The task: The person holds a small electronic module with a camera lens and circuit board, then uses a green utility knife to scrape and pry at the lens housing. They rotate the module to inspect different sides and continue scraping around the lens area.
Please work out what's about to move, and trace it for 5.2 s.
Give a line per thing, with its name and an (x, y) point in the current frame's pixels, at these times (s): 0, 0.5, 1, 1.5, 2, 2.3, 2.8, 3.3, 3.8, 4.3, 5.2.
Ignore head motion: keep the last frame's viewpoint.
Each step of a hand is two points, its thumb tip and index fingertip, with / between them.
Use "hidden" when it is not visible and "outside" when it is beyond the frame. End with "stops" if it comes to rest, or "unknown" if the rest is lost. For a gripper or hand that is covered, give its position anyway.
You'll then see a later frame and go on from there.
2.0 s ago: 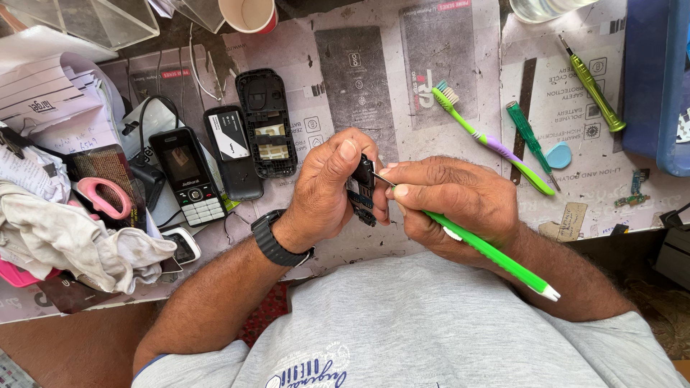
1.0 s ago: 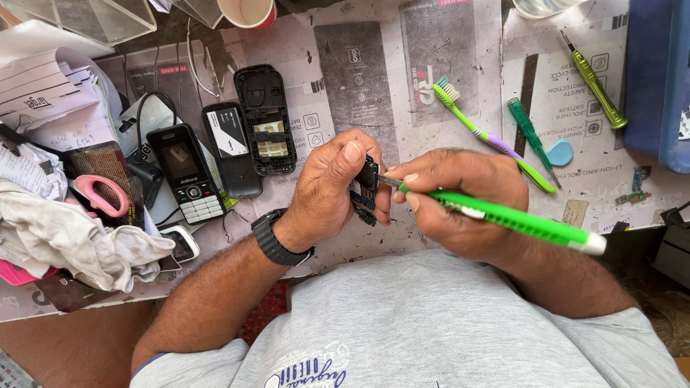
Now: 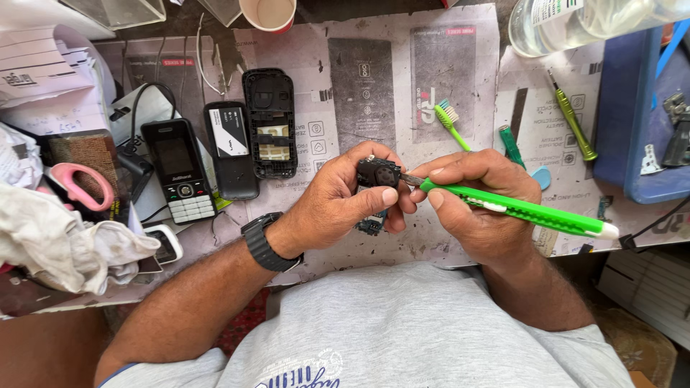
green utility knife: (511, 206) (517, 187) (515, 179) (510, 186) (511, 178) (510, 177) (507, 181) (509, 185) stops
left hand: (392, 192)/(401, 175) (385, 199)/(413, 163) (387, 195)/(414, 159) (385, 191)/(406, 151) (373, 202)/(409, 146) (376, 195)/(407, 140) (381, 190)/(405, 148) (370, 196)/(402, 156) (372, 196)/(401, 155) (371, 198)/(401, 157) (383, 190)/(402, 159)
right hand: (437, 193)/(440, 179) (452, 183)/(453, 172) (456, 177)/(455, 169) (445, 182)/(448, 166) (453, 173)/(453, 163) (452, 174)/(454, 164) (448, 176)/(449, 166) (446, 181)/(450, 171) (447, 186)/(450, 176) (446, 184)/(449, 174) (444, 184)/(447, 171)

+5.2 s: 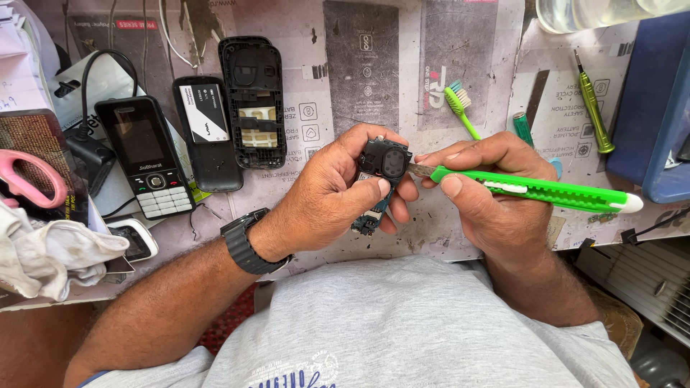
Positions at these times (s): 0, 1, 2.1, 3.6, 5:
small phone circuit board module with black housing and screen: (377, 184) (376, 194) (377, 193) (399, 211) (400, 213)
green utility knife: (524, 188) (534, 215) (532, 204) (570, 222) (573, 217)
left hand: (383, 183)/(405, 149) (378, 194)/(404, 161) (376, 196)/(403, 164) (376, 220)/(421, 195) (381, 221)/(416, 201)
right hand: (452, 179)/(456, 165) (458, 195)/(470, 176) (455, 193)/(462, 178) (466, 220)/(476, 205) (464, 216)/(472, 209)

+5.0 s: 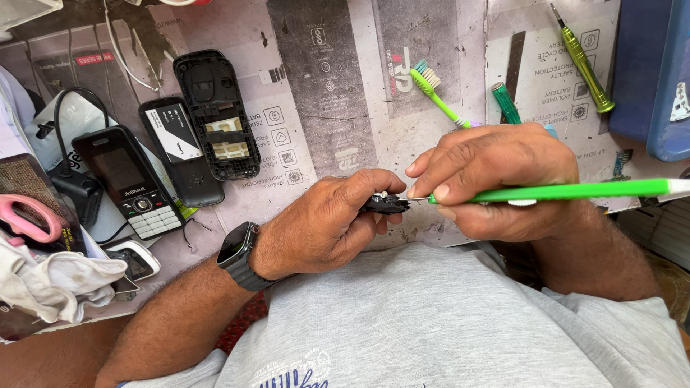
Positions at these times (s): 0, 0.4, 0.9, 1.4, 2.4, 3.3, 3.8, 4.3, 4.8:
green utility knife: (552, 193) (545, 182) (544, 177) (544, 175) (552, 210) (545, 198) (540, 188) stops
left hand: (368, 215)/(398, 191) (372, 215)/(396, 185) (367, 212)/(398, 184) (367, 213)/(398, 184) (373, 211)/(399, 188) (380, 216)/(400, 184) stops
right hand: (441, 203)/(444, 196) (441, 197)/(443, 185) (445, 194)/(445, 181) (443, 197)/(443, 184) (436, 220)/(438, 200) (438, 197)/(438, 187) stops

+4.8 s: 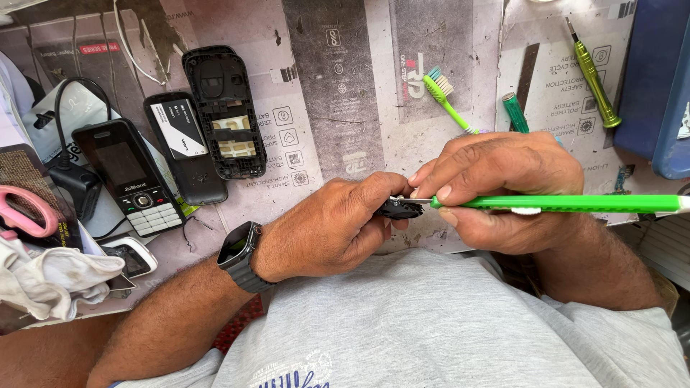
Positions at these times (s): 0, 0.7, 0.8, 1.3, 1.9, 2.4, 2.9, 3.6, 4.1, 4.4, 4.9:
green utility knife: (551, 203) (556, 198) (556, 197) (555, 205) (529, 199) (535, 189) (542, 196) (533, 171) (536, 171) (517, 144) (516, 133)
left hand: (389, 224)/(410, 191) (391, 226)/(409, 202) (385, 229)/(412, 201) (384, 227)/(412, 200) (390, 228)/(407, 199) (395, 228)/(404, 205) (395, 228)/(405, 205) (391, 225)/(406, 200) (390, 226)/(392, 207) (382, 217)/(402, 205) (379, 213)/(400, 200)
right hand: (444, 202)/(447, 192) (448, 209)/(450, 199) (447, 210)/(448, 201) (448, 213)/(449, 206) (442, 212)/(444, 198) (442, 207)/(445, 192) (444, 208)/(447, 197) (444, 191)/(445, 178) (454, 198)/(452, 181) (443, 165)/(440, 157) (441, 158)/(440, 150)

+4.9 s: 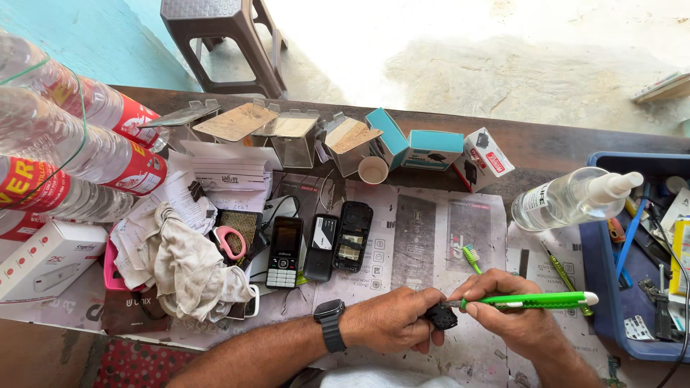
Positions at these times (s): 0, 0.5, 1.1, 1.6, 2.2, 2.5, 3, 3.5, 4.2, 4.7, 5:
small phone circuit board module with black housing and screen: (440, 317) (437, 319) (441, 323) (441, 326) (440, 327) (440, 326) (428, 318) (415, 296) (422, 293) (446, 297) (448, 303)
green utility knife: (522, 301) (517, 307) (528, 303) (531, 302) (532, 302) (537, 313) (524, 321) (461, 327) (458, 323) (456, 320) (455, 318)
left hand: (424, 325)/(440, 321) (425, 326)/(440, 323) (423, 331)/(442, 320) (423, 333)/(443, 320) (424, 332)/(443, 322) (425, 331)/(443, 322) (426, 322)/(440, 313) (420, 286)/(431, 276) (424, 286)/(431, 263) (421, 282)/(432, 262) (421, 291)/(434, 267)
right hand: (470, 308)/(469, 301) (465, 317)/(466, 307) (472, 312)/(471, 300) (475, 315)/(475, 303) (476, 317)/(474, 304) (475, 317)/(474, 308) (477, 350)/(488, 352) (446, 342)/(455, 323) (429, 303)/(423, 284) (447, 306)/(452, 296) (442, 313)/(472, 291)

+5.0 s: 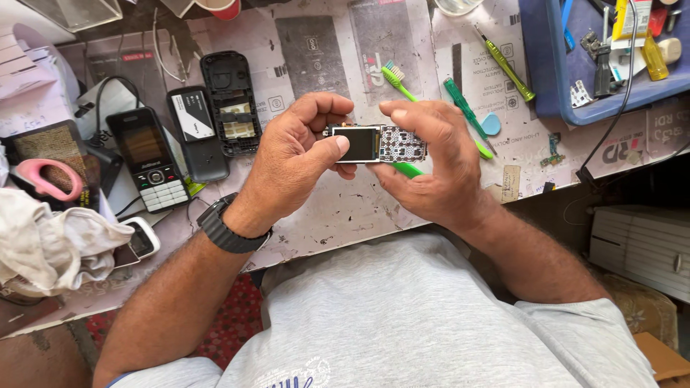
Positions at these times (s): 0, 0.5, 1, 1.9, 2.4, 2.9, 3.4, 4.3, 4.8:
small phone circuit board module with black housing and screen: (376, 144) (376, 161) (370, 160) (357, 166) (332, 204) (338, 215) (343, 217) (342, 216) (336, 212)
left hand: (342, 143)/(351, 107) (338, 137)/(353, 113) (338, 140)/(345, 113) (351, 163)/(344, 128) (332, 194)/(316, 172) (339, 201)/(329, 181) (347, 209)/(339, 178) (349, 212)/(337, 169) (349, 228)/(324, 170)
right hand: (373, 159)/(398, 117) (368, 182)/(362, 137) (384, 172)/(354, 130) (359, 185)/(349, 136) (337, 214)/(323, 171) (352, 215)/(330, 182) (364, 192)/(337, 184) (362, 191)/(334, 179) (343, 197)/(325, 180)

